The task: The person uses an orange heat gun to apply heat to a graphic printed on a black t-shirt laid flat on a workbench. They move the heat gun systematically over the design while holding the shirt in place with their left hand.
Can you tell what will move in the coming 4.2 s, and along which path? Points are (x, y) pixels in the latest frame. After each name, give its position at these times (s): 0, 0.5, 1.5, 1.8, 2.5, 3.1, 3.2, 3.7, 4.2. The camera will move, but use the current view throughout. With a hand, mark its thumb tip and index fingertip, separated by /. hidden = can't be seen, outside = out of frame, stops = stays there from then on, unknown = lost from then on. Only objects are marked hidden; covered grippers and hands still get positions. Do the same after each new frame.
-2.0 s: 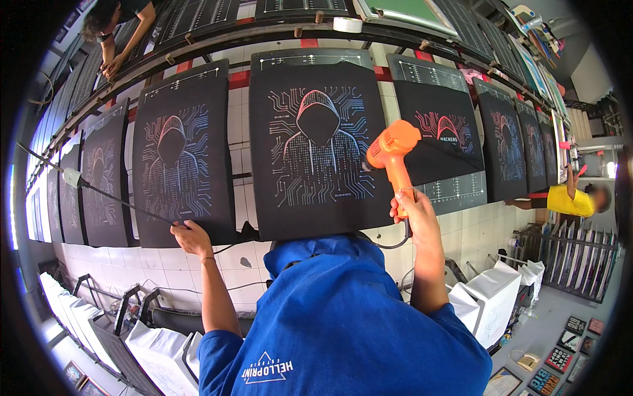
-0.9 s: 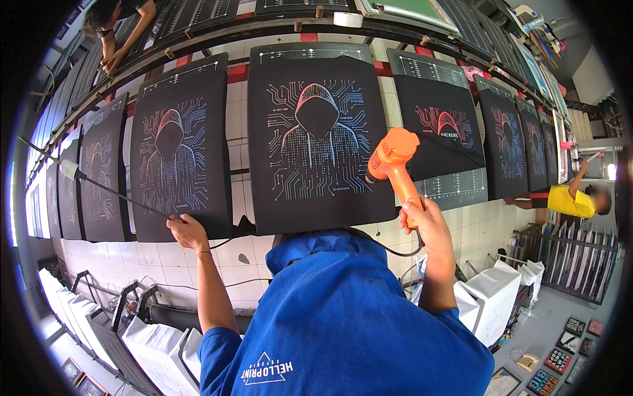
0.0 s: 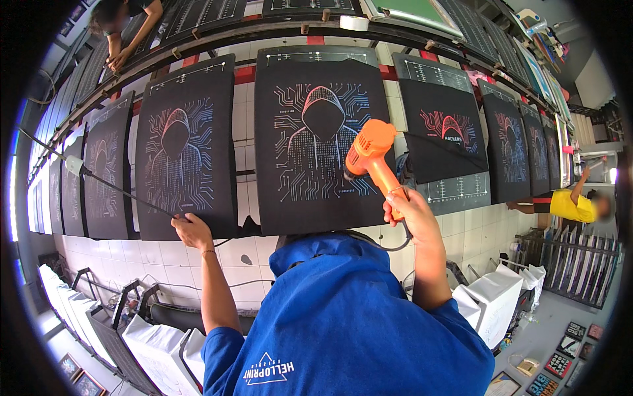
orange heat gun: (374, 154) (377, 167) (373, 175) (364, 177) (350, 181) (322, 178) (318, 176) (286, 181) (286, 161)
right hand: (391, 194)/(387, 197) (392, 209)/(390, 211) (396, 216)/(393, 216) (386, 219)/(383, 219) (376, 221)/(373, 221) (350, 220)/(347, 216) (348, 219)/(344, 215) (318, 224)/(316, 216) (311, 205)/(309, 201)

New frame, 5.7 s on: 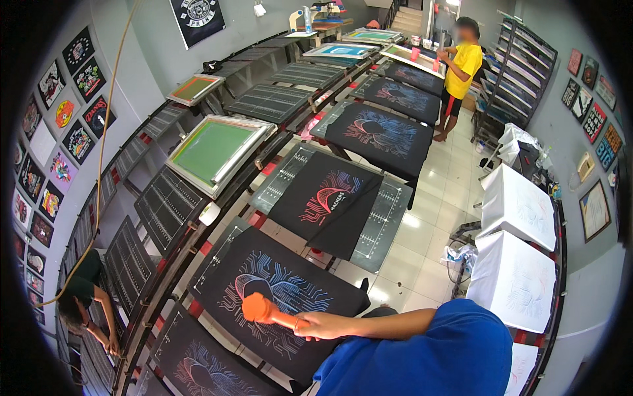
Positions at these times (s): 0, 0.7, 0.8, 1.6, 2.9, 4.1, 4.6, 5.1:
orange heat gun: (267, 312) (422, 171) (423, 167) (389, 86) (358, 96) (360, 93) (358, 89) (363, 90)
black power cord with white plug: hidden (282, 332) (298, 315) (367, 181) (380, 179) stops
left hand: outside (321, 307)/(310, 314) (331, 296)/(321, 302) (397, 216)/(396, 221) (420, 196)/(424, 201) (349, 157)/(352, 167) stops
right hand: (296, 332)/(295, 330) (438, 195)/(428, 193) (439, 190)/(429, 188) (406, 92)/(402, 99) (374, 97)/(375, 101) (374, 95)/(376, 99) (370, 93)/(373, 97) (376, 92)/(379, 96)

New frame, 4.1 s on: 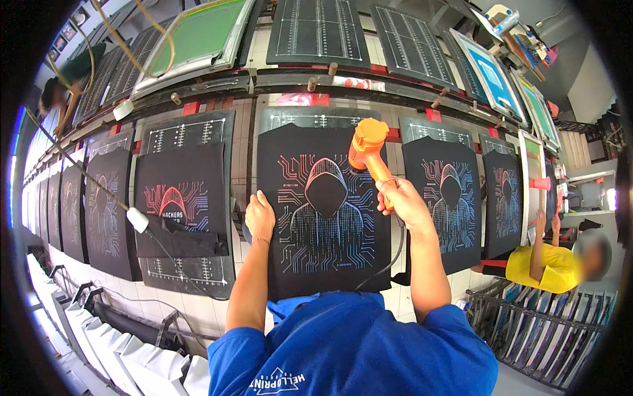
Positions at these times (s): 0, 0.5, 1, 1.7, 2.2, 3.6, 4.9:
orange heat gun: (369, 149) (382, 139) (386, 151) (380, 172) (357, 159) (393, 178) (366, 198)
right hand: (379, 181)/(379, 188) (387, 170)/(385, 179) (395, 180)/(393, 189) (395, 204)/(393, 208) (373, 193)/(373, 197) (398, 213)/(396, 216) (379, 235)/(377, 238)

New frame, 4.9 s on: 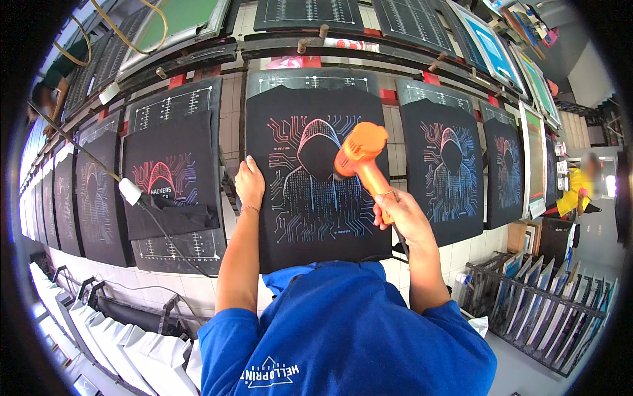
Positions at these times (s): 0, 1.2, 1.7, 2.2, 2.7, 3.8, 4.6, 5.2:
orange heat gun: (362, 156) (378, 174) (393, 183) (387, 170) (357, 164) (347, 188) (304, 177) (318, 187)
left hand: (250, 157)/(250, 166) (250, 209)/(256, 206) stops
right hand: (378, 195)/(376, 200) (388, 210)/(383, 216) (396, 221)/(392, 225) (387, 209)/(384, 214) (369, 203)/(366, 208) (359, 230)/(357, 232) (325, 218)/(328, 221) (336, 230)/(336, 230)

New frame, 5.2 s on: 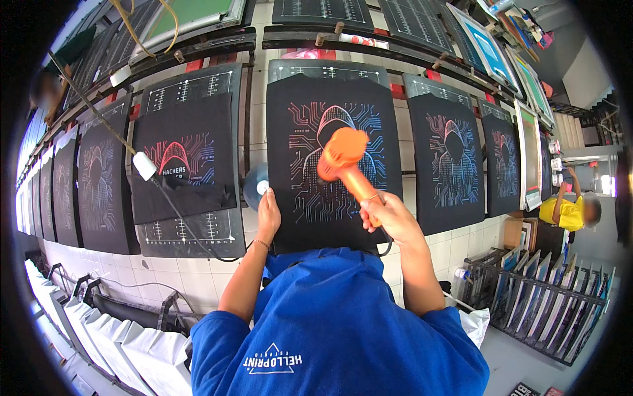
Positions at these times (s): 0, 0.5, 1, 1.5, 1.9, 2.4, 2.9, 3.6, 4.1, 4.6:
orange heat gun: (345, 160) (406, 165) (343, 170) (412, 177) (355, 179) (405, 179) (411, 188) (412, 189) (394, 200) (415, 208)
black power cord with white plug: (186, 223) (186, 223) (186, 223) (186, 223) (186, 223) (176, 213) stops
left hand: (269, 190)/(274, 192) (269, 189)/(273, 191) (268, 189)/(272, 191) (267, 190)/(270, 191) (232, 221)/(230, 215) (199, 236)/(196, 237) stops
right hand: (363, 200)/(361, 202) (408, 200)/(404, 204) (363, 212)/(358, 214) (411, 211)/(406, 215) (372, 220)/(368, 222) (417, 215)/(412, 218) (420, 223)/(416, 227) (419, 228)/(414, 229) (409, 238)/(404, 238) (424, 245)/(418, 246)

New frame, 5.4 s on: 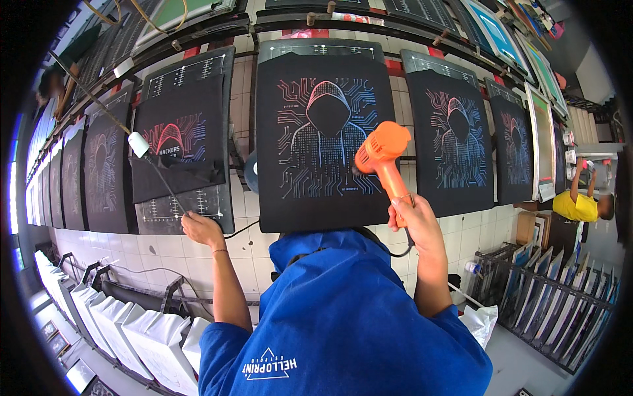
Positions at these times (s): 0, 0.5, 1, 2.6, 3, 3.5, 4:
orange heat gun: (384, 156) (355, 150) (368, 174) (297, 176) (281, 169) (316, 140) (368, 138)
left hand: (191, 212)/(189, 213) (192, 212)/(191, 213) (193, 212)/(191, 213) (195, 212)/(194, 211) (197, 210)/(194, 211) (204, 204)/(191, 195) (299, 132)/(286, 113)
right hand: (393, 200)/(390, 202) (369, 193)/(367, 197) (377, 218)/(376, 221) (315, 224)/(316, 225) (300, 217)/(302, 216) (326, 188)/(327, 191) (373, 182)/(370, 182)

